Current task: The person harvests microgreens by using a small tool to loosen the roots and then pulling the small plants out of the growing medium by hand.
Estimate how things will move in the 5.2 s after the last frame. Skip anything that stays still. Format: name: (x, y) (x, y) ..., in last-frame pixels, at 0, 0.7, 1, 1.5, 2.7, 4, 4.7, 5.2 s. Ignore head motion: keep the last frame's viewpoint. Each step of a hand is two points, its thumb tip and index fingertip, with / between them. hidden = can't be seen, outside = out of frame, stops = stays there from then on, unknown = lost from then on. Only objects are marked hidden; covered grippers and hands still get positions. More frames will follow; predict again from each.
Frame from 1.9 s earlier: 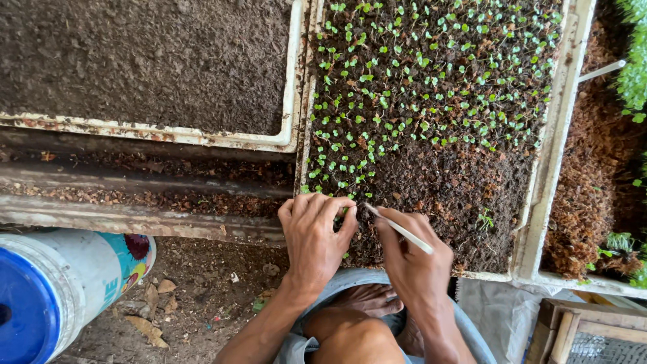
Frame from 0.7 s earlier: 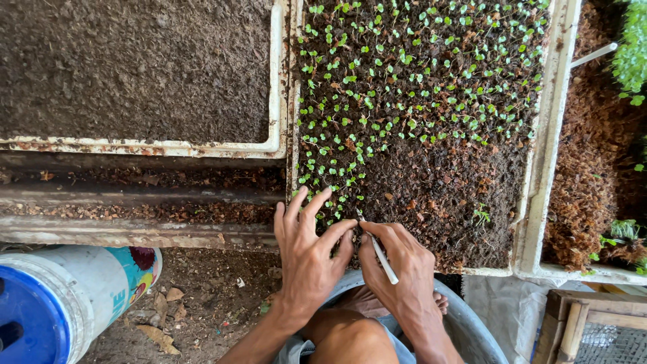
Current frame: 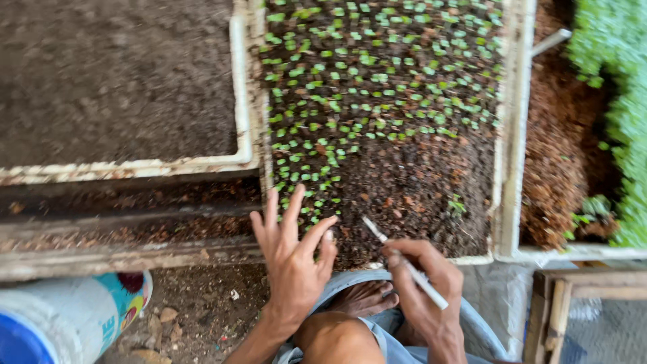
thin white pointed stick: (405, 263) (522, 231) (520, 233) (464, 231) (366, 250) (359, 263) (355, 255) (443, 257)
left hand: (330, 233)/(336, 221) (447, 210)/(451, 210) (444, 200)/(448, 202) (372, 208)/(386, 193) (321, 235)/(314, 233) (313, 240)/(314, 232) (328, 252)/(330, 227) (360, 250)/(365, 233)
right hand: (394, 256)/(389, 248) (506, 222)/(506, 213) (507, 228)/(507, 219) (448, 229)/(449, 219) (348, 245)/(348, 235) (353, 259)/(347, 250) (343, 248)/(334, 239) (430, 249)/(424, 243)

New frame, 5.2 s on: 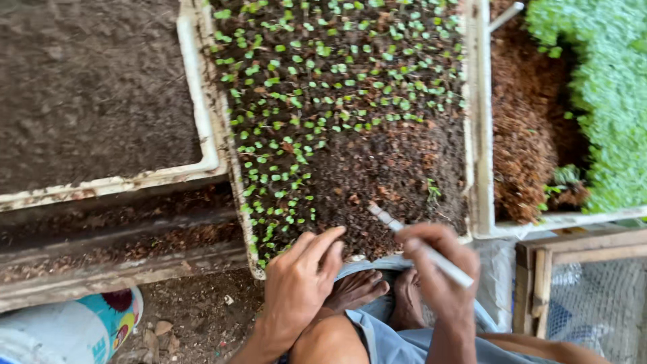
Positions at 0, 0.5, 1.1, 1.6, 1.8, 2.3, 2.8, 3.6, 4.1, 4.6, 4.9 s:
thin white pointed stick: (423, 247) (512, 217) (456, 224) (344, 254) (333, 252) (338, 268) (336, 272) (330, 267) (423, 250) (532, 192) (541, 191)
small green seedling: hidden (440, 193) (371, 212) (288, 239) (285, 239) (293, 239) (300, 234) (304, 231) hidden hidden hidden
left hand: (340, 247)/(344, 229) (432, 194)/(433, 203) (355, 214)/(360, 209) (282, 252)/(274, 247) (282, 249)/(276, 246) (291, 244)/(286, 243) (296, 239)/(291, 239) (300, 254)/(304, 236) (335, 235)/(338, 225) (421, 191)/(433, 190) (418, 190)/(430, 189)
right hand: (410, 240)/(404, 234) (496, 209)/(501, 196) (439, 218)/(441, 210) (329, 250)/(329, 242) (317, 248)/(314, 241) (322, 262)/(320, 254) (332, 271)/(326, 261) (319, 262)/(311, 252) (410, 244)/(403, 240) (519, 183)/(508, 180) (532, 183)/(521, 179)

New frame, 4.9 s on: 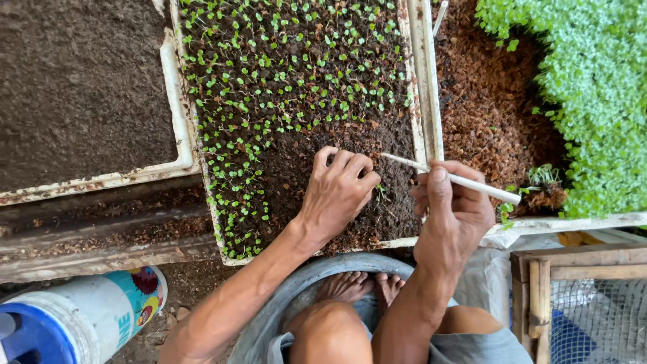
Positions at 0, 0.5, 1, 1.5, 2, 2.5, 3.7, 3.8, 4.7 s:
thin white pointed stick: (451, 178) (425, 175) (319, 233) (268, 252) (261, 249) (287, 265) (272, 265) (271, 267) (419, 222)
small green seedling: hidden (350, 185) (207, 220) (214, 245) (226, 240) (252, 237) (259, 240) (259, 238) hidden
left hand: (366, 183)/(374, 182) (336, 188)/(341, 182) (199, 225)/(201, 223) (209, 254)/(207, 251) (223, 246)/(219, 244) (252, 242)/(244, 240) (258, 259)/(257, 239) (259, 256)/(257, 236) (353, 198)/(355, 195)
right hand: (439, 169)/(433, 166) (418, 169)/(415, 165) (304, 232)/(307, 226) (259, 249)/(256, 242) (255, 243)/(249, 236) (275, 263)/(281, 253) (261, 253)/(257, 244) (260, 257)/(255, 248) (413, 212)/(411, 204)

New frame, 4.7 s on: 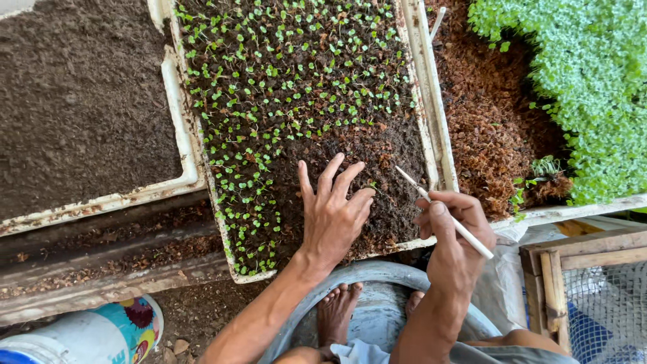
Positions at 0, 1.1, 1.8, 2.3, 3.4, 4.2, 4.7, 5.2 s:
thin white pointed stick: (444, 212) (306, 279) (292, 271) (317, 291) (299, 288) (428, 209) (448, 226) (325, 277)
small green seedling: (373, 187) (254, 291) (253, 274) (271, 263) (273, 260) hidden hidden hidden
small green seedling: hidden (372, 190) (372, 190) (372, 190) (372, 190) (372, 190) (379, 193) (238, 281)
left hand: (369, 198)/(371, 195) (247, 298)/(246, 294) (247, 279)/(244, 277) (268, 267)/(263, 267) (270, 286)/(269, 276) (350, 224)/(355, 210) (374, 194)/(375, 191) (227, 283)/(225, 278)
right hand: (437, 203)/(433, 196) (293, 275)/(293, 268) (278, 266)/(276, 252) (303, 283)/(301, 274) (291, 281)/(278, 271) (415, 205)/(421, 191) (429, 218)/(433, 206) (310, 277)/(309, 268)

